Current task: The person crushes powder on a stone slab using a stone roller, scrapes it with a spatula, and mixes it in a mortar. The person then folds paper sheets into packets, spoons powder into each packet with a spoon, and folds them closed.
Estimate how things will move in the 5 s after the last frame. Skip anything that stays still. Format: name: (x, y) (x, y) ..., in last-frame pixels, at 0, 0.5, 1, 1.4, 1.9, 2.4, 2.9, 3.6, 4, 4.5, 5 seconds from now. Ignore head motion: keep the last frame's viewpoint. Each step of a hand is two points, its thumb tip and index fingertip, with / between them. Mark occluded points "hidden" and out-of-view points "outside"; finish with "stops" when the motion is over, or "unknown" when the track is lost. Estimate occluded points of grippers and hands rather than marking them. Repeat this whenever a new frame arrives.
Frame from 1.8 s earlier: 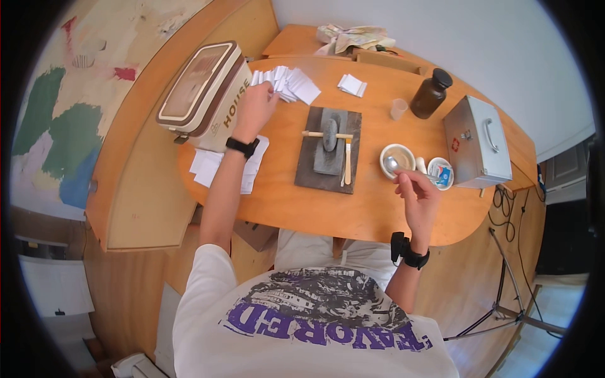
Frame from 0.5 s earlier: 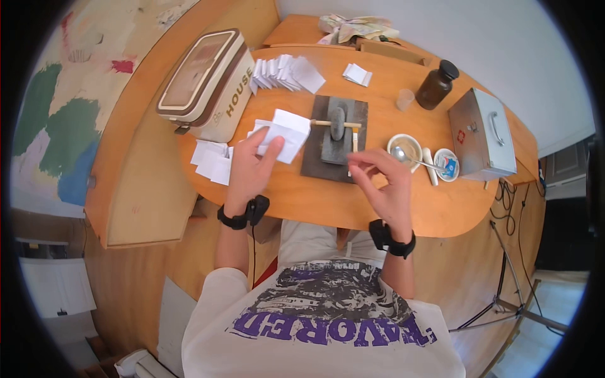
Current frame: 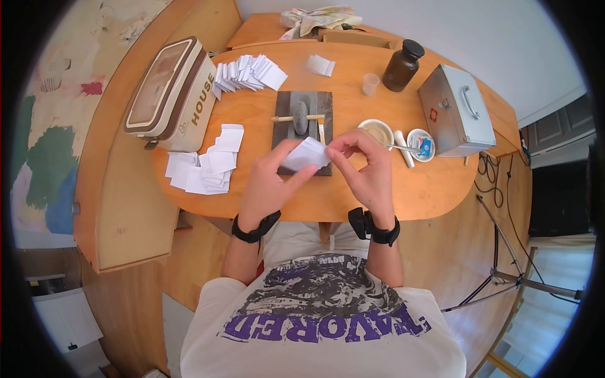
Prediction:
white folded paper packet: (306, 155) (318, 155) (320, 137) (337, 122) (340, 127) (343, 132) stops
metal spoon: (398, 147) (398, 147) (398, 147) (390, 145) (390, 138) (390, 134) (389, 139) (396, 126) (374, 134) (390, 130) (388, 138)
left hand: (315, 166)/(307, 148) (320, 158)/(311, 127) (335, 146)/(323, 115) (352, 138)/(347, 114) (353, 142)/(349, 119) (350, 148)/(349, 119) stops
right hand: (331, 155)/(333, 147) (324, 168)/(327, 157) (389, 147)/(397, 136) (418, 148)/(424, 149) (410, 133)/(406, 132) (401, 138)/(401, 133) (406, 137)/(403, 135) (428, 131)/(421, 128) (391, 144)/(392, 137) (406, 145)/(408, 138) (401, 140)/(401, 138)

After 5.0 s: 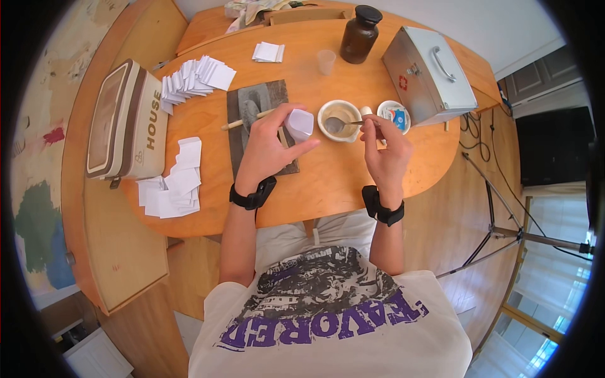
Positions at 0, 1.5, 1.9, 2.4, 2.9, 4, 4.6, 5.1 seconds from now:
metal spoon: (352, 123) (348, 113) (353, 122) (360, 120) (341, 118) (350, 121) (362, 118) (338, 120)
right hand: (367, 121)/(367, 119) (376, 124)/(376, 117) (373, 120)/(372, 116) (387, 116)/(381, 115) (373, 124)/(370, 118) (367, 118)/(365, 116) (394, 115)/(385, 114) (362, 131)/(363, 123)

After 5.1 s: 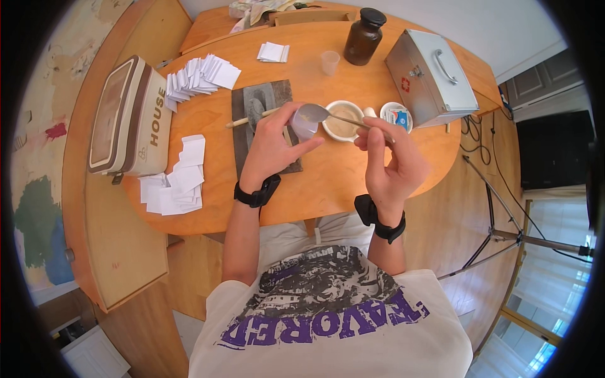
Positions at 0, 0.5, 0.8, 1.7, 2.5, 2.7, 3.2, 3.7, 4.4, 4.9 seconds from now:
metal spoon: (343, 119) (364, 112) (359, 122) (353, 118) (360, 116) (355, 120) (365, 116) (340, 121) (355, 123) (354, 123)
right hand: (367, 130)/(367, 122) (394, 119)/(390, 112) (377, 121)/(375, 117) (392, 124)/(385, 115) (380, 117)/(378, 113) (372, 119)/(371, 115) (392, 116)/(387, 113) (370, 133)/(367, 127) (373, 121)/(371, 118) (376, 120)/(373, 117)

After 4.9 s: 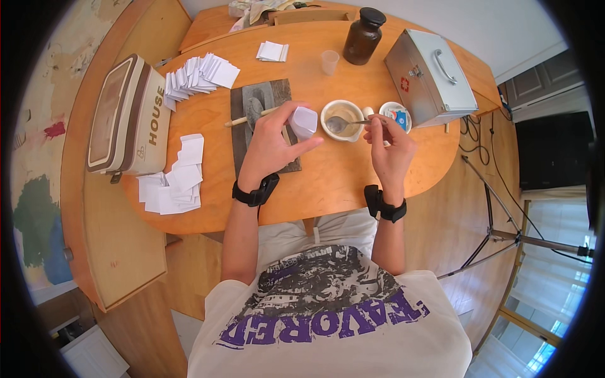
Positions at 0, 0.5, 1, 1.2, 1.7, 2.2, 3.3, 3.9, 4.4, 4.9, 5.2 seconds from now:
metal spoon: (354, 123) (366, 116) (340, 120) (339, 123) (356, 123) (361, 123) (365, 118) (357, 127) (363, 111) (330, 128) (363, 113)
right hand: (375, 119)/(372, 117) (396, 115)/(388, 112) (368, 130)/(368, 124) (367, 134)/(365, 128) (376, 123)/(374, 118) (386, 121)/(380, 118) (385, 119)/(383, 115) (379, 124)/(375, 120) (402, 115)/(390, 109) (351, 144)/(349, 135) (391, 124)/(387, 115)

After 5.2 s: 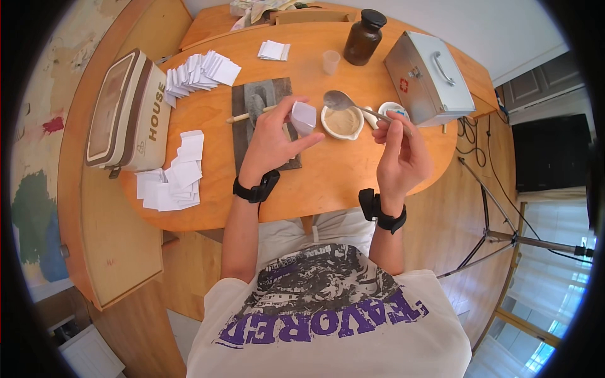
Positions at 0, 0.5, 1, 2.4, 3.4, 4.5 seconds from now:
metal spoon: (365, 111) (355, 122) (371, 111) (353, 119) (341, 119) (370, 113)
right hand: (392, 121)/(389, 113) (372, 121)/(370, 118) (406, 114)/(396, 110) (369, 119)/(367, 116) (371, 133)/(367, 126) (403, 115)/(393, 111)

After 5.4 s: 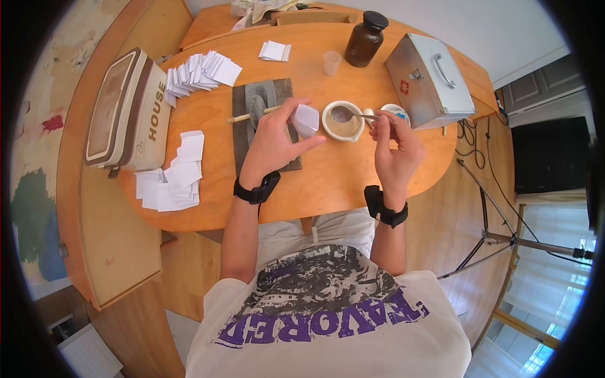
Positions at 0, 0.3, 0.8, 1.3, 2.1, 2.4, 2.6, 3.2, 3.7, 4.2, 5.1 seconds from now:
white folded paper packet: (305, 120) (306, 119) (306, 119) (306, 122) (306, 119) (306, 120) (307, 120) (306, 120) (306, 120) (302, 137) (309, 168)
metal spoon: (361, 116) (354, 123) (372, 114) (343, 121) (353, 121) (361, 121) (372, 114) (361, 114) (364, 124) (359, 132) (359, 132)
right hand: (383, 117)/(381, 112) (371, 121)/(369, 118) (401, 115)/(393, 112) (368, 133)/(369, 127) (370, 122)/(368, 118) (387, 119)/(381, 117) (404, 115)/(394, 112) (391, 126)/(389, 117) (388, 123)/(380, 123) (378, 130)/(392, 122) (324, 176)/(315, 141)

